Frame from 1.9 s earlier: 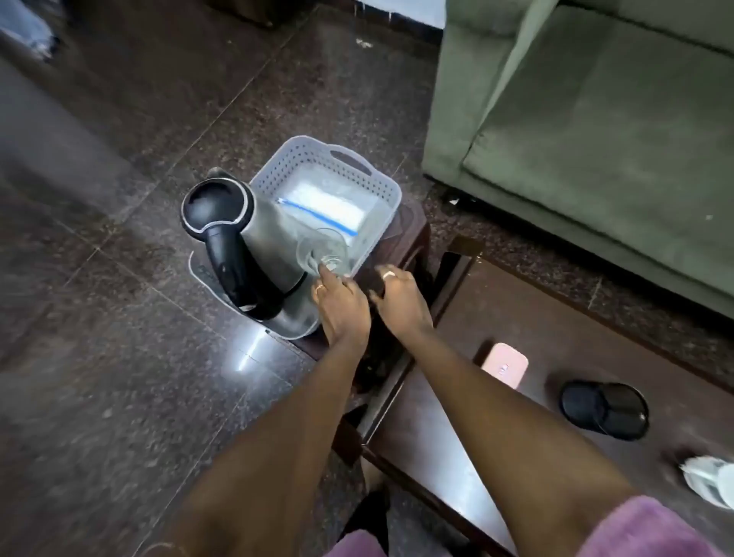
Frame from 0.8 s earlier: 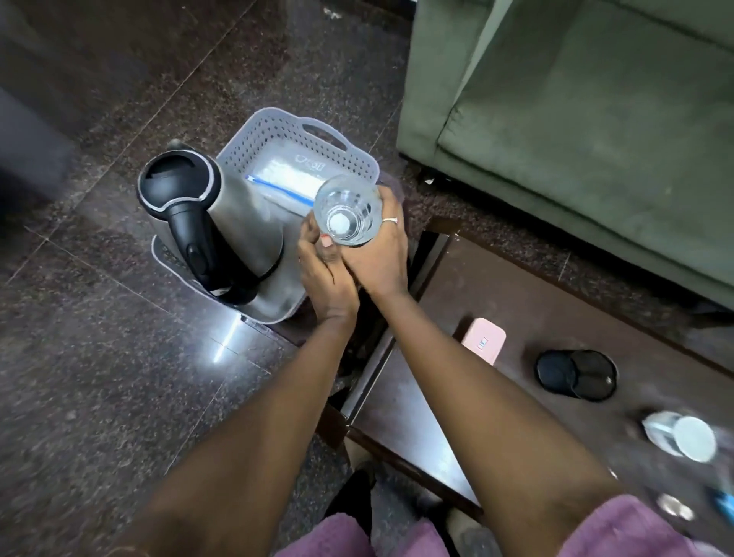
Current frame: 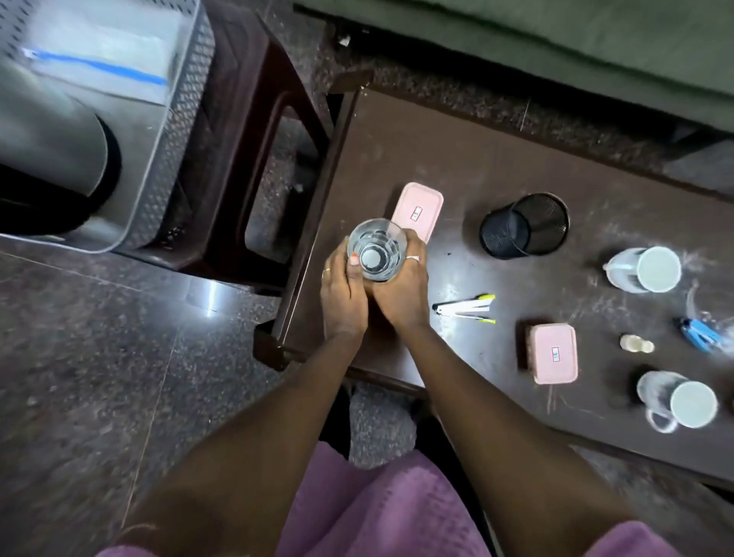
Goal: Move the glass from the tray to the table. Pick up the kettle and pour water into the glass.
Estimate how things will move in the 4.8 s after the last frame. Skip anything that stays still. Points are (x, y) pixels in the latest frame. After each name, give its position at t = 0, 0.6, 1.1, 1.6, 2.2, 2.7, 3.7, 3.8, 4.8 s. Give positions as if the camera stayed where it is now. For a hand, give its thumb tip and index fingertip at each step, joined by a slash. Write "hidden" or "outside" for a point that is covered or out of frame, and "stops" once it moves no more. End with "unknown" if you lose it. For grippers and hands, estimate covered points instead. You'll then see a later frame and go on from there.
clear drinking glass: (377, 249) (394, 231) stops
steel electric kettle with black handle: (46, 155) (46, 155) (46, 155) (21, 95) outside (430, 149) (492, 296) (491, 298) (488, 307)
left hand: (350, 257)/(347, 240) (358, 235)/(360, 218) (151, 245)/(128, 227) (25, 233)/outside (80, 223)/outside (342, 256)/(284, 200) (409, 259)/(378, 199) (407, 261)/(379, 200) (401, 266)/(378, 202)
right hand: (354, 268)/(390, 236) (365, 252)/(427, 213) (176, 230)/(197, 196) outside outside (513, 224)/(563, 219) (497, 291)/(521, 298) (487, 287)/(501, 278) (474, 286)/(502, 293)

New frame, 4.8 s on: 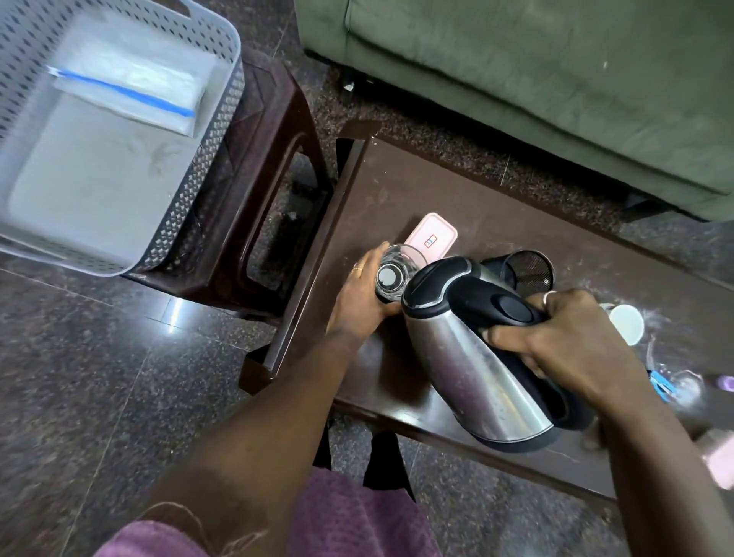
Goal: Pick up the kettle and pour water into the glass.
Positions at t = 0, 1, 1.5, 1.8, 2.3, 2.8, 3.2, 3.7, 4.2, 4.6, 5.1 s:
steel electric kettle with black handle: (482, 350) (493, 343) (495, 348) (496, 350) (497, 349) (494, 349) (495, 352) stops
right hand: (487, 339)/(512, 347) (500, 326)/(512, 320) (498, 329)/(507, 320) (500, 332)/(512, 330) (501, 330)/(515, 331) (498, 329)/(512, 332) (495, 332)/(521, 338) (497, 335)/(519, 343) (499, 335)/(521, 340) (498, 335)/(521, 340) (495, 330)/(514, 332)

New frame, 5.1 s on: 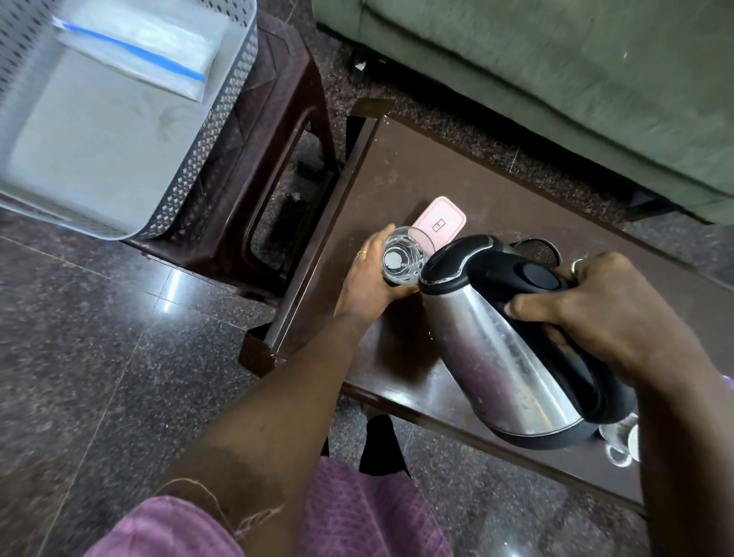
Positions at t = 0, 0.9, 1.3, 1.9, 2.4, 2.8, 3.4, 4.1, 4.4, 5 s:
right hand: (508, 311)/(526, 314) (498, 309)/(528, 319) (499, 304)/(527, 311) (496, 302)/(524, 306) (499, 303)/(534, 310) (501, 299)/(544, 310) (495, 296)/(530, 304) (494, 295)/(536, 305) (496, 296)/(537, 303) (491, 291)/(537, 300)

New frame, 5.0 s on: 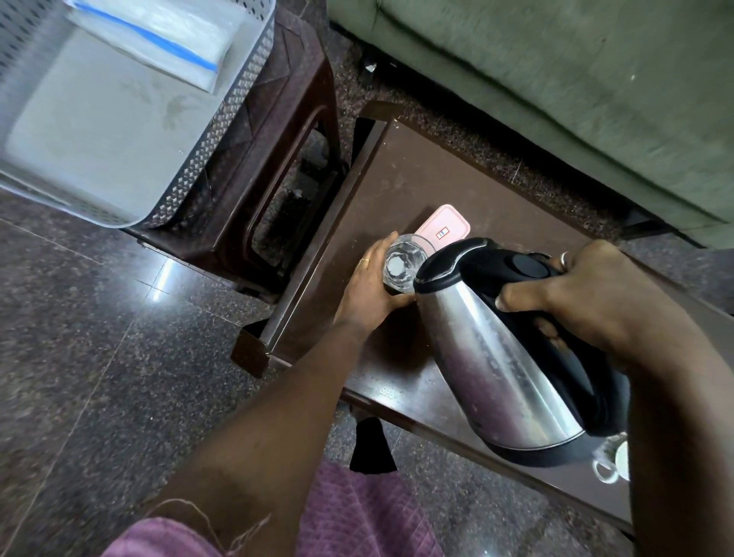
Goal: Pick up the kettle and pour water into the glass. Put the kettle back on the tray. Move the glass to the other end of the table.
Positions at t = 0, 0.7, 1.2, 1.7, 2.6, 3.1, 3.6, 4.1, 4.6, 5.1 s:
clear drinking glass: (405, 262) (402, 265) (377, 263) (348, 260) (348, 260) (348, 260) (411, 263) (689, 264) (648, 262) (618, 258)
steel electric kettle with black handle: (503, 347) (499, 340) (425, 242) outside (54, 49) (16, 79) stops
left hand: (416, 298)/(394, 235) (412, 302)/(381, 234) (246, 200)/(249, 154) outside (14, 174)/outside (300, 233)/(276, 192) (368, 283)/(386, 243) (592, 255)/(616, 224) (614, 243)/(609, 250) (588, 248)/(585, 251)
right hand: (499, 305)/(545, 317) (524, 332)/(564, 354) (455, 257)/(507, 269) outside outside (361, 222)/(386, 195) (385, 287)/(414, 226) (607, 280)/(665, 207) (606, 278)/(643, 231) (609, 276)/(622, 232)

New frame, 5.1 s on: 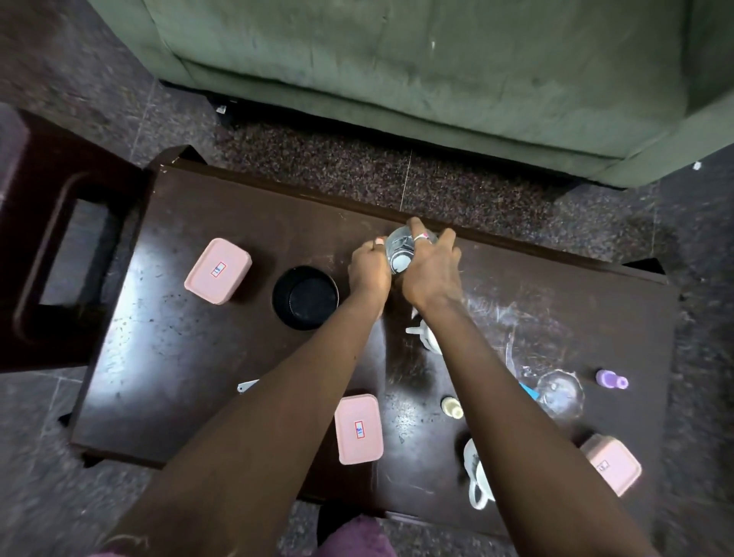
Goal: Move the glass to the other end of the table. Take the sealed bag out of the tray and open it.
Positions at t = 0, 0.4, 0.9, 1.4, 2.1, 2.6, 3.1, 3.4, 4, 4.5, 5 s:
clear drinking glass: (403, 248) (403, 252) (405, 256) (410, 261) stops
clear zip bag with blue seal holding tissues: outside outside outside outside outside outside outside (79, 247) (161, 308) (129, 324) (121, 338)
left hand: (382, 243)/(392, 245) (381, 242)/(389, 248) (364, 250)/(372, 238) (187, 218)/(198, 194) outside outside outside (79, 288)/(73, 272) (78, 270)/(68, 259) (79, 292)/(45, 287) (54, 283)/(36, 282)
right hand: (413, 268)/(414, 216) (412, 272)/(415, 219) (392, 283)/(416, 218) (220, 223)/(246, 182) outside outside outside (80, 220)/(90, 226) (207, 294)/(197, 302) (144, 298)/(143, 279) (151, 306)/(160, 293)

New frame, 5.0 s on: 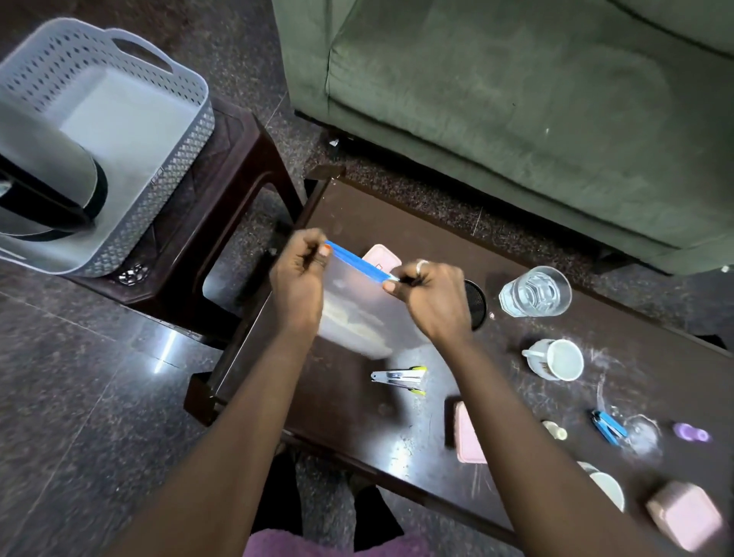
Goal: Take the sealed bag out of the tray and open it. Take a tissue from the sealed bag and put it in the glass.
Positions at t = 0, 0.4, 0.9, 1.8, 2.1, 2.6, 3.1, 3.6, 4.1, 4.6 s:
clear zip bag with blue seal holding tissues: (358, 301) (371, 280) (364, 270) (371, 248) (383, 243) (379, 226) (347, 243) (331, 241) (328, 239) (334, 239)
left hand: (327, 248)/(332, 244) (327, 219)/(333, 218) (333, 208)/(340, 204) (373, 264)/(347, 232) (349, 244)/(354, 215) (355, 239)/(375, 216) (324, 241)/(346, 218) (315, 239)/(338, 220) (313, 240)/(336, 223) (321, 234)/(324, 239)
right hand: (382, 282)/(385, 273) (404, 302)/(398, 309) (375, 278)/(370, 270) (389, 253)/(378, 236) (417, 241)/(416, 227) (371, 255)/(356, 248) (350, 265)/(342, 258) (343, 249)/(335, 251) (343, 261)/(332, 260) (339, 238)/(336, 238)

